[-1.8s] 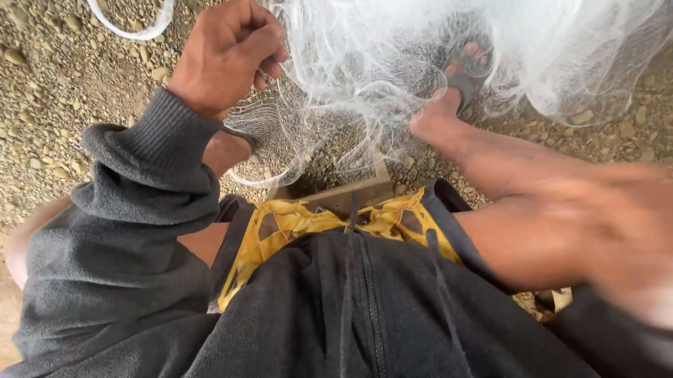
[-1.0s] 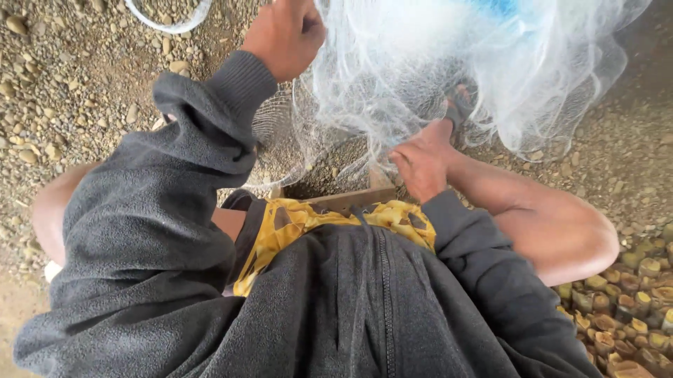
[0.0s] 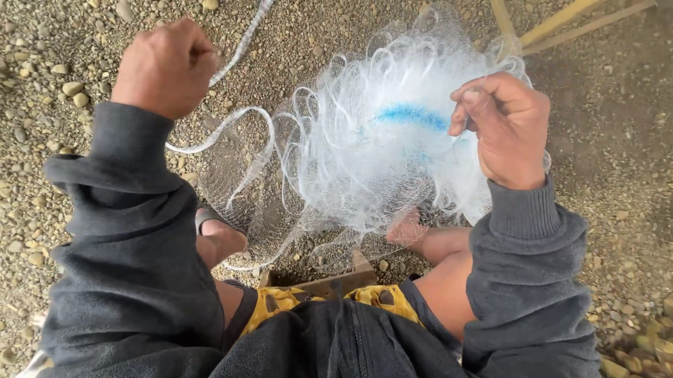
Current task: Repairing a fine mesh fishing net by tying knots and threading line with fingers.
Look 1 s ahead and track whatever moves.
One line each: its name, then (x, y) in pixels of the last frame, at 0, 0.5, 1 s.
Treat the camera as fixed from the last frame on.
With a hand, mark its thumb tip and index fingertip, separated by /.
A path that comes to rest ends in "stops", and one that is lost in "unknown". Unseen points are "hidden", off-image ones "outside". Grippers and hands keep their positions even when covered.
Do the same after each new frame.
thin nylon mending line: hidden (393, 106) (359, 58)
left hand: (203, 49)/(206, 61) (394, 92)/(395, 88) outside
right hand: (465, 92)/(454, 101) (394, 117)/(393, 127) (413, 111)/(400, 115)

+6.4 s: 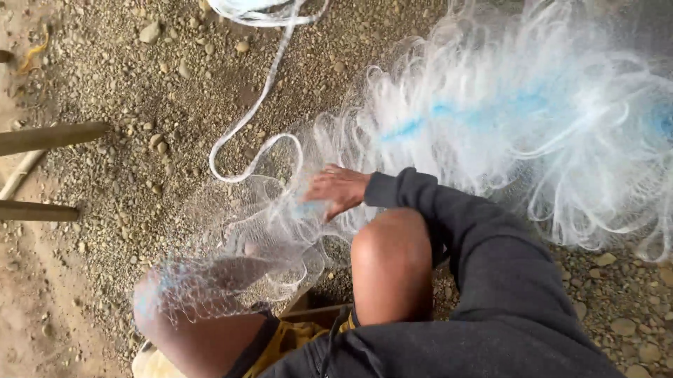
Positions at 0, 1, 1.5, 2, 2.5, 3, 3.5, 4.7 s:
white fine mesh fishing net: (463, 136) (434, 185) stops
thin nylon mending line: hidden hidden (219, 305) (234, 260) (251, 208) (269, 155) (299, 145) (284, 166)
right hand: (325, 219)/(308, 198) (286, 256)/(248, 187) (267, 236)/(266, 226) (317, 147)/(308, 122) (332, 92)/(315, 98) (325, 118)/(314, 132) (358, 136)/(344, 125) (319, 150)/(325, 148)

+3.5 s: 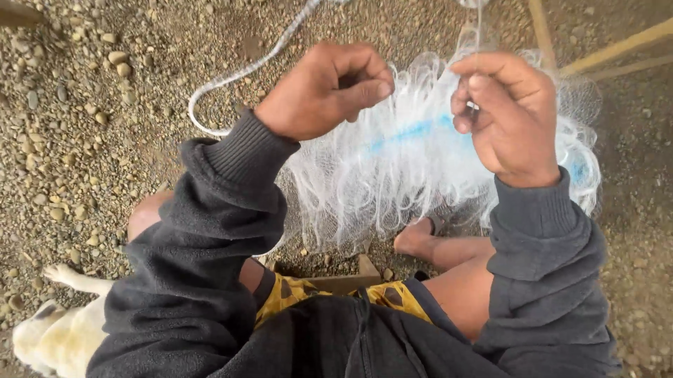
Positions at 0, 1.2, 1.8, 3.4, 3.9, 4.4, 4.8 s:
thin nylon mending line: (426, 76) (415, 88) (419, 114) (422, 134) (435, 113) (421, 111) (419, 128)
left hand: (390, 89)/(380, 97) (398, 78)/(386, 87) (392, 78)/(372, 101) (402, 81)/(382, 97) (406, 81)/(409, 83) (404, 81)/(422, 52) (400, 79)/(416, 68)
right hand: (472, 79)/(457, 70) (448, 81)/(433, 87) (453, 86)/(453, 88) (447, 70)/(449, 59) (496, 48)/(495, 66) (460, 64)/(462, 39) (458, 83)/(453, 92)

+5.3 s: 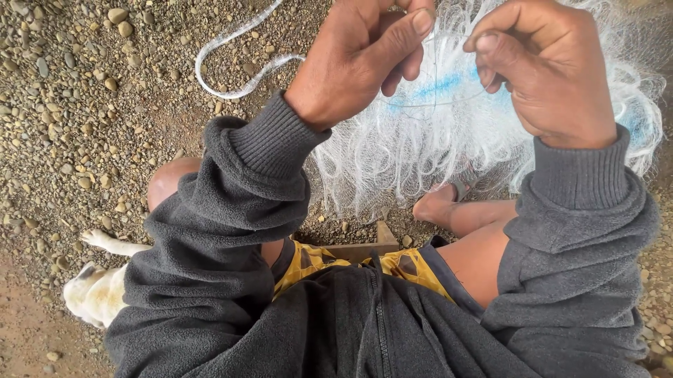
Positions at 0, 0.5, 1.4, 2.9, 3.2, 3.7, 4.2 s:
thin nylon mending line: (436, 79) (432, 42) (450, 31) (471, 33) (462, 41) (458, 36) (456, 39)
left hand: (428, 20)/(422, 36) (432, 26)/(432, 39) (432, 26)/(429, 40) (444, 58)/(450, 49) (443, 56)/(438, 64) (436, 35)/(436, 45) (430, 30)/(431, 46)
right hand: (478, 37)/(468, 46) (448, 54)/(443, 55) (479, 36)/(472, 37) outside/(510, 22) (519, 8)/(510, 24) (511, 8)/(501, 30) (502, 21)/(497, 32)

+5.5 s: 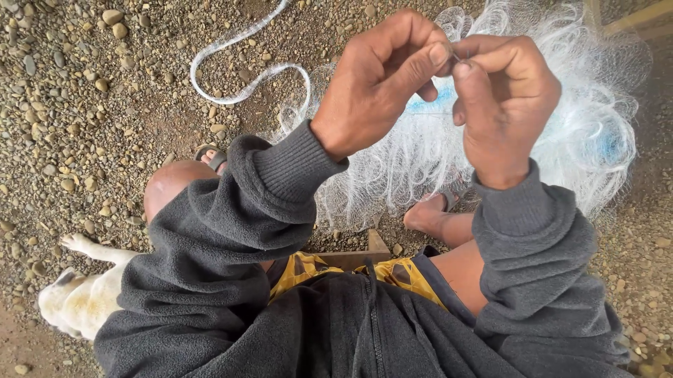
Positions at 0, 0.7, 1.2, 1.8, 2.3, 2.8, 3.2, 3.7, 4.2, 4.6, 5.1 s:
thin nylon mending line: (454, 57) (459, 82) (459, 67) (452, 59) (446, 75) (443, 74) (447, 70) (448, 65) (453, 70) (459, 78) (461, 72)
left hand: (444, 52)/(446, 60) (432, 57)/(454, 62) (437, 74)/(432, 80) (432, 58)/(432, 68) (435, 62)/(439, 68) (436, 60)/(435, 58) (440, 63)/(446, 70) (443, 53)/(442, 64) (432, 59)/(440, 64) (438, 83)/(436, 90) (437, 60)/(434, 72)
right hand: (464, 58)/(470, 72) (499, 42)/(505, 58) (501, 45)/(510, 63) (471, 66)/(483, 77) (462, 86)/(470, 92) (458, 85)/(459, 88) (461, 70)/(459, 80) (458, 69)/(454, 74) (482, 57)/(472, 65) (502, 47)/(491, 56) (502, 48)/(489, 59)

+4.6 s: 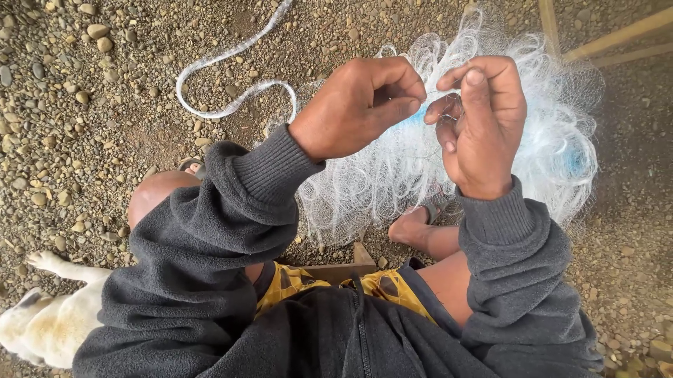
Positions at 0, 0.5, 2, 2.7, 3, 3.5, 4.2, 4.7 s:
thin nylon mending line: (436, 97) (437, 91) (430, 83) (431, 90) (429, 85) (432, 86) (422, 99) (422, 88)
left hand: (418, 101)/(415, 107) (416, 80)/(413, 90) (408, 65)/(405, 79) (416, 88)/(411, 85) (418, 87)/(421, 82) (422, 102)/(417, 82) (410, 98)/(402, 106) (407, 86)/(400, 95)
right hand: (472, 70)/(463, 78) (473, 71)/(462, 81) (464, 84)/(457, 90) (446, 94)/(446, 98) (438, 98)/(436, 102) (439, 95)/(433, 98) (448, 96)/(445, 94) (445, 103)/(445, 90)

